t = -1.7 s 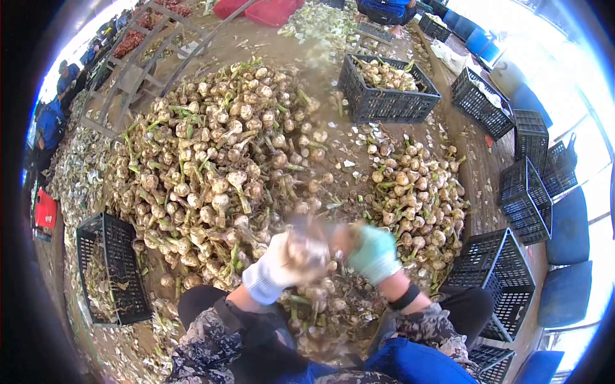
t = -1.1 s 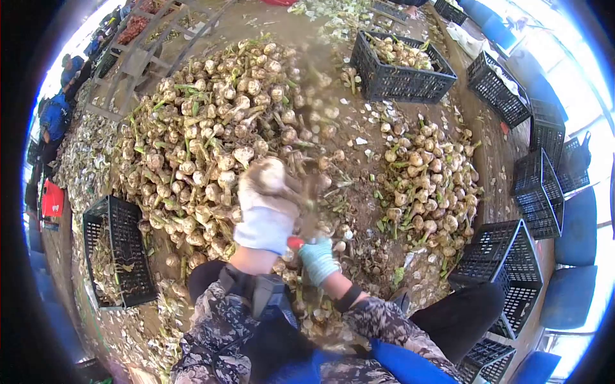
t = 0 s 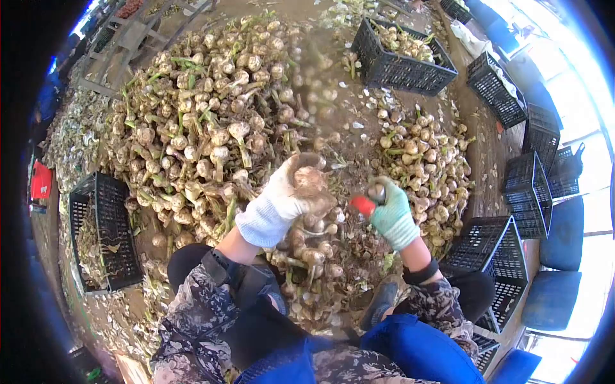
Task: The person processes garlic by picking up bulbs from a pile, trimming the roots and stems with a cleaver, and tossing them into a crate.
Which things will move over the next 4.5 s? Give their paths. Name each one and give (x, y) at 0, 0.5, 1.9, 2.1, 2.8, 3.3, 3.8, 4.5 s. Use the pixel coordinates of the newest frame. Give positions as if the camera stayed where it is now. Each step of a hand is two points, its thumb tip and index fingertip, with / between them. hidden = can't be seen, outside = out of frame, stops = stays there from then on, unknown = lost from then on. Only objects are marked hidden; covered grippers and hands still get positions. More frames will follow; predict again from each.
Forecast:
steel cleaver with wooden handle: (371, 184) (296, 212) (348, 211) (310, 198) (379, 176) (349, 186) (373, 203) (305, 227)
garlic bulb: (308, 180) (311, 191) (412, 140) hidden hidden hidden hidden hidden
garlic bulb: hidden hidden hidden hidden (336, 191) (319, 182) (296, 169) (284, 160)
left hand: (329, 202)/(322, 166) (321, 216)/(316, 178) (327, 138)/(312, 124) (308, 154)/(311, 145) (320, 183)/(314, 180) (331, 197)/(328, 168) (319, 177)/(317, 173) (300, 172)/(297, 161)
right hand: (352, 199)/(365, 186) (340, 232)/(340, 210) (334, 225)/(345, 216) (319, 226)/(328, 213) (334, 211)/(347, 189) (352, 222)/(361, 206) (355, 217)/(364, 205) (325, 248)/(325, 233)

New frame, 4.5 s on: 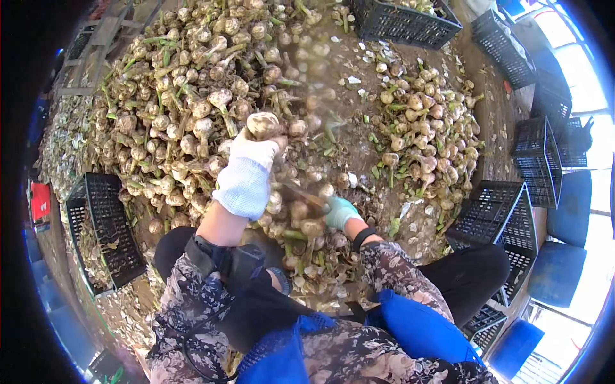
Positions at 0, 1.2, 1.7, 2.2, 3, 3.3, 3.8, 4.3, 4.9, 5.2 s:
steel cleaver with wooden handle: (302, 195) (370, 102) (443, 24) (266, 159) (362, 121) (323, 149) (312, 185) (357, 144) (287, 162) (291, 165)
garlic bulb: (262, 125) (249, 113) (280, 105) (285, 130) (275, 118) (259, 126) (300, 101) hidden hidden hidden
garlic bulb: hidden hidden hidden hidden hidden hidden hidden (340, 151) (302, 140) (303, 145)
left hand: (282, 137)/(279, 124) (277, 130)/(271, 111) (299, 116)/(292, 97) (285, 151)/(289, 135) (254, 99)/(281, 112) (240, 112)/(260, 112) (248, 87)/(279, 87) (309, 133)/(297, 115) (311, 160)/(295, 128) (314, 174)/(304, 140)
right hand: (325, 217)/(325, 200) (356, 121)/(355, 112) (416, 48)/(421, 41) (318, 182)/(323, 152) (341, 164)/(347, 149) (280, 203)/(294, 189) (296, 204)/(306, 199) (347, 151)/(351, 147) (343, 181)/(346, 164) (343, 185)/(349, 167)

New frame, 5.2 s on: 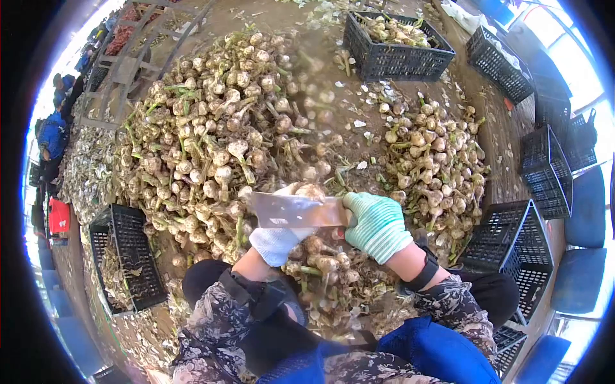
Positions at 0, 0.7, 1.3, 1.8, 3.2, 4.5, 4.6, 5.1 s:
steel cleaver with wooden handle: (298, 211) (338, 191) (325, 205) (364, 155) (340, 191) (354, 174) (357, 148) (283, 196)
garlic bulb: (308, 193) (276, 179) hidden hidden hidden hidden hidden hidden
garlic bulb: hidden hidden (315, 172) (307, 180) (406, 161) hidden hidden hidden
garlic bulb: hidden hidden hidden hidden hidden (337, 179) (320, 170) (293, 173)
left hand: (319, 217)/(309, 189) (282, 179)/(277, 165) (299, 163)/(307, 160) (318, 194)/(309, 168) (313, 159)/(302, 137) (294, 190)/(287, 178) (303, 193)/(294, 177) (297, 182)/(295, 169)
right hand: (342, 226)/(347, 211) (301, 233)/(314, 225) (336, 235)/(346, 227) (346, 191)/(357, 171) (332, 218)/(343, 214) (337, 185)/(350, 175) (323, 181)/(333, 167) (323, 198)/(324, 184)

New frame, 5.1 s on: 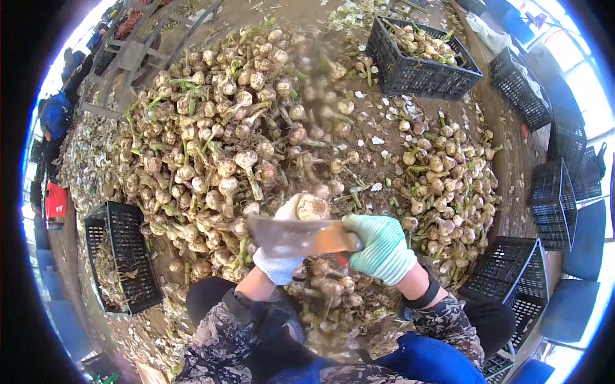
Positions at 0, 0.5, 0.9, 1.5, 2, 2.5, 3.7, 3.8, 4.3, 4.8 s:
steel cleaver with wooden handle: (300, 237) (294, 262) (355, 197) (339, 230) (365, 187) (362, 190) (384, 196) (355, 183) (320, 199) (339, 210)
garlic bulb: (311, 208) (316, 232) (316, 257) (283, 210) hidden hidden hidden hidden hidden hidden
garlic bulb: hidden hidden hidden hidden hidden (339, 194) (298, 216) (299, 196) (278, 182) (332, 148)
left hand: (315, 220)/(313, 203) (327, 259)/(324, 236) (320, 250)/(322, 236) (278, 200)/(285, 203) (291, 190)/(295, 184) (319, 205)/(309, 190) (286, 192)/(303, 198) (281, 177)/(305, 186) (277, 180)/(288, 174) (277, 149)/(294, 146)
right hand: (344, 244)/(346, 229) (348, 275)/(356, 255) (377, 243)/(381, 229) (299, 267)/(311, 259) (352, 208)/(364, 198) (340, 199)/(349, 191) (378, 212)/(384, 199) (358, 208)/(365, 194) (295, 233)/(306, 226) (322, 229)/(334, 219)

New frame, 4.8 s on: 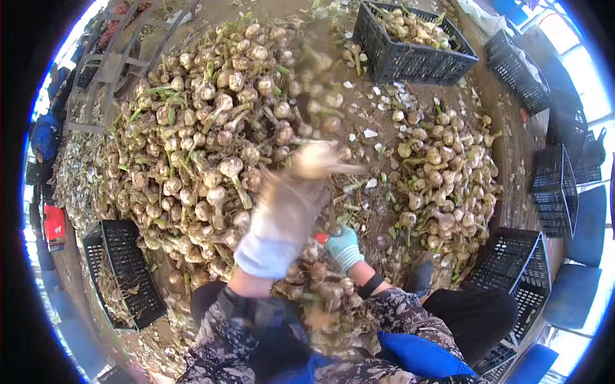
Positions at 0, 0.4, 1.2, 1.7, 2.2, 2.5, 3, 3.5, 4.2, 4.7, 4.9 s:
steel cleaver with wooden handle: (332, 213) (305, 145) (459, 39) (382, 218) (370, 246) (371, 249) (375, 209) (291, 286) (377, 218) (332, 232) (333, 197)
garlic bulb: hidden hidden hidden hidden hidden hidden (331, 257) (311, 254) (277, 245) (339, 204) hidden
left hand: (253, 167)/(272, 160) (288, 196)/(295, 189) (289, 191)/(293, 183) (272, 191)/(276, 185) (286, 206)/(293, 197) (289, 223)/(295, 211) (341, 281)/(335, 237) (322, 284)/(308, 238) (261, 226)/(282, 226) (274, 225)/(282, 192) (234, 206)/(235, 189)
right hand: (316, 235)/(328, 222) (325, 170)/(332, 162) (441, 65)/(436, 64) (370, 228)/(383, 219) (378, 240)/(386, 233) (367, 265)/(374, 250) (361, 251)/(352, 241) (346, 297)/(349, 282) (359, 256)/(365, 246) (317, 258)/(332, 246) (326, 217)/(338, 201)

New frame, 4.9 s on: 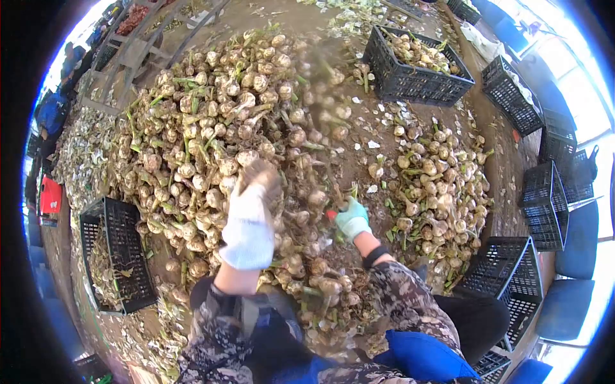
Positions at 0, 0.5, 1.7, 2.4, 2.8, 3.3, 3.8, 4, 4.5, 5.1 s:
steel cleaver with wooden handle: (339, 194) (345, 160) (311, 250) (314, 215) (342, 183) (321, 183) (324, 173) (340, 147) (287, 207) (369, 165)
garlic bulb: hidden (318, 196) (318, 224) (268, 190) (408, 172) hidden hidden hidden hidden hidden
garlic bulb: hidden hidden hidden hidden hidden (305, 196) (305, 193) (299, 182) (293, 180) (286, 200)
left hand: (267, 172)/(265, 163) (309, 212)/(297, 170) (312, 258)/(318, 231) (256, 178)/(269, 179) (258, 159)/(266, 159) (257, 173)/(260, 167) (264, 179)/(261, 169) (309, 202)/(291, 171) (301, 205)/(293, 177) (290, 196)/(298, 191)
right hand: (332, 211)/(344, 199) (337, 187)/(332, 185) (352, 256)/(360, 238) (293, 254)/(301, 245) (325, 215)/(335, 205) (318, 194)/(327, 186) (312, 186)/(316, 185) (321, 180)/(320, 175) (329, 218)/(335, 199) (375, 201)/(380, 189)

